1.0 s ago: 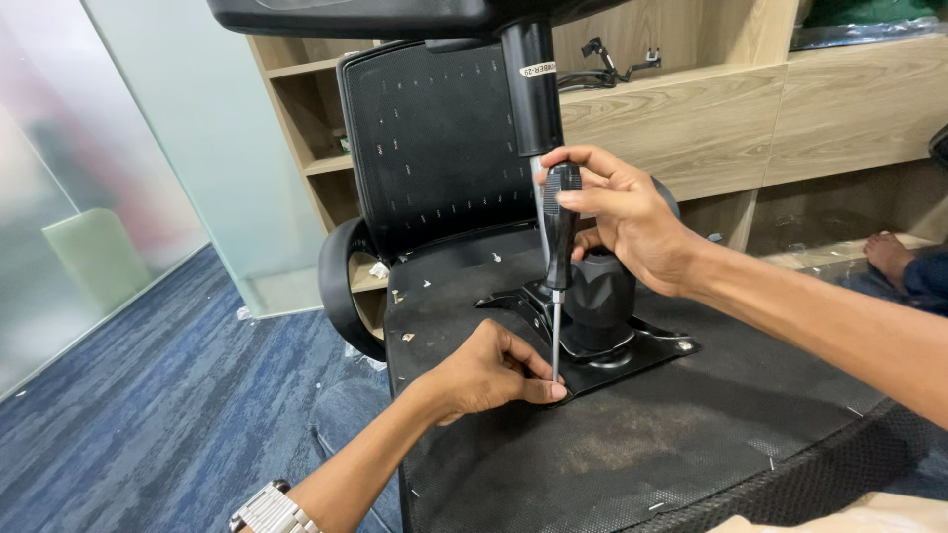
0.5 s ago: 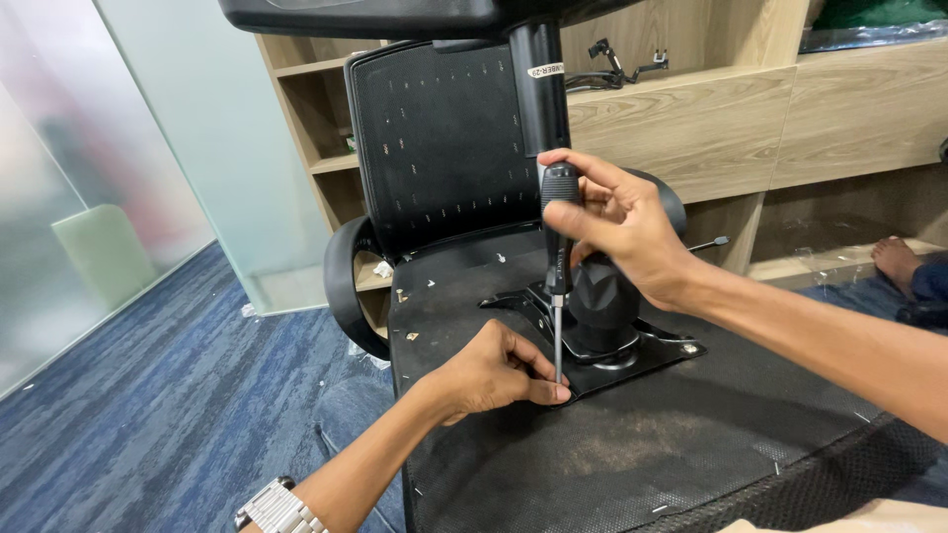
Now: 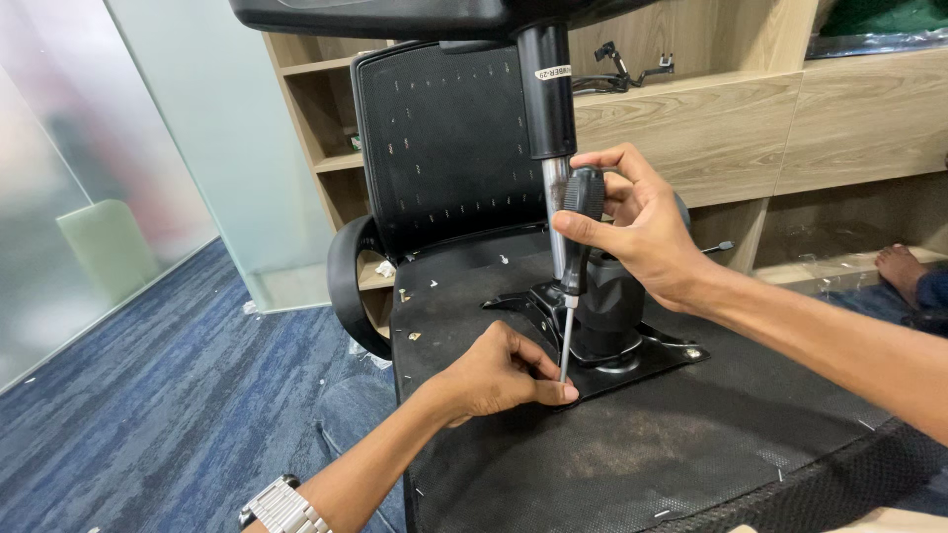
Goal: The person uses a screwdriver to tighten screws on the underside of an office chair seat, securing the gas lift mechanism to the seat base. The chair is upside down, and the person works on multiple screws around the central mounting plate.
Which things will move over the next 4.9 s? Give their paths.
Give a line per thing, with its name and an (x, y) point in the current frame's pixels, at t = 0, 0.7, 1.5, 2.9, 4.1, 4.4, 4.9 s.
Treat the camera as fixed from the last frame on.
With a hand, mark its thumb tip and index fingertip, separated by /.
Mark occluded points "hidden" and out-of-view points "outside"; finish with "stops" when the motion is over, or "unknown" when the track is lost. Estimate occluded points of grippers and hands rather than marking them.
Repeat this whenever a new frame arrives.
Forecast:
black-handled screwdriver: (575, 271) (572, 269) (564, 272) (567, 275) (561, 276) (553, 276) (545, 278)
left hand: (571, 398)/(560, 391) (558, 409)/(556, 390) (573, 376)/(554, 389) (579, 362)/(572, 359) (570, 345)/(577, 341) (568, 312)/(568, 326) (565, 305)/(568, 292)
right hand: (562, 220)/(569, 168) (570, 212)/(574, 159) (556, 241)/(549, 165) (547, 242)/(568, 152) (530, 252)/(528, 178) (536, 215)/(521, 163) (528, 219)/(518, 171)

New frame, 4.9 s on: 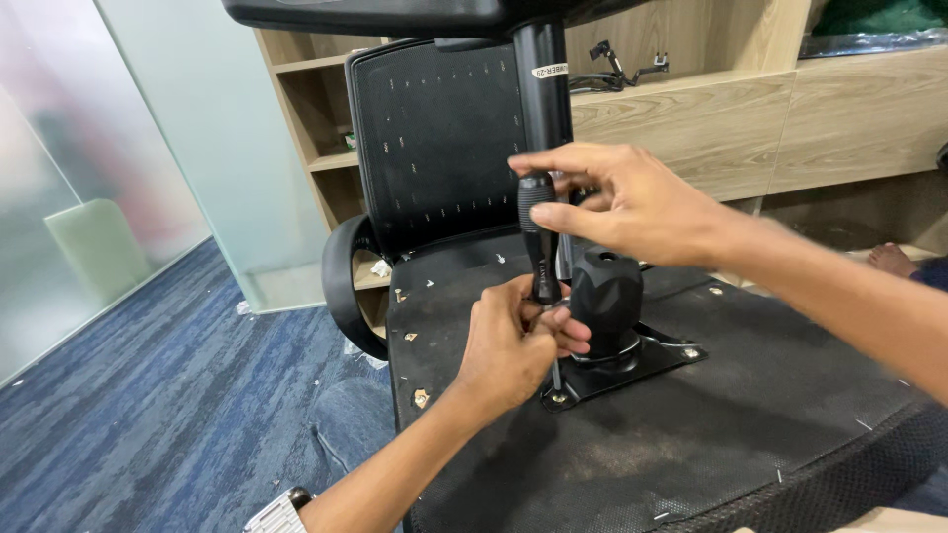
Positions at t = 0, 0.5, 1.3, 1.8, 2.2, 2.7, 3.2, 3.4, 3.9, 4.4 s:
left hand: (565, 305)/(567, 292) (558, 294)/(568, 283) (559, 281)/(563, 269) (564, 281)/(566, 266) (573, 287)/(558, 271) (564, 306)/(554, 278) (577, 319)/(548, 290) (567, 308)/(540, 284) (566, 314)/(550, 284) (569, 315)/(569, 332)
right hand: (529, 219)/(518, 169) (537, 221)/(534, 169) (544, 240)/(532, 188) (556, 228)/(534, 182) (557, 229)/(522, 173) (522, 239)/(519, 175) (531, 242)/(509, 169) (529, 242)/(509, 174) (541, 271)/(526, 169) (537, 289)/(530, 162)

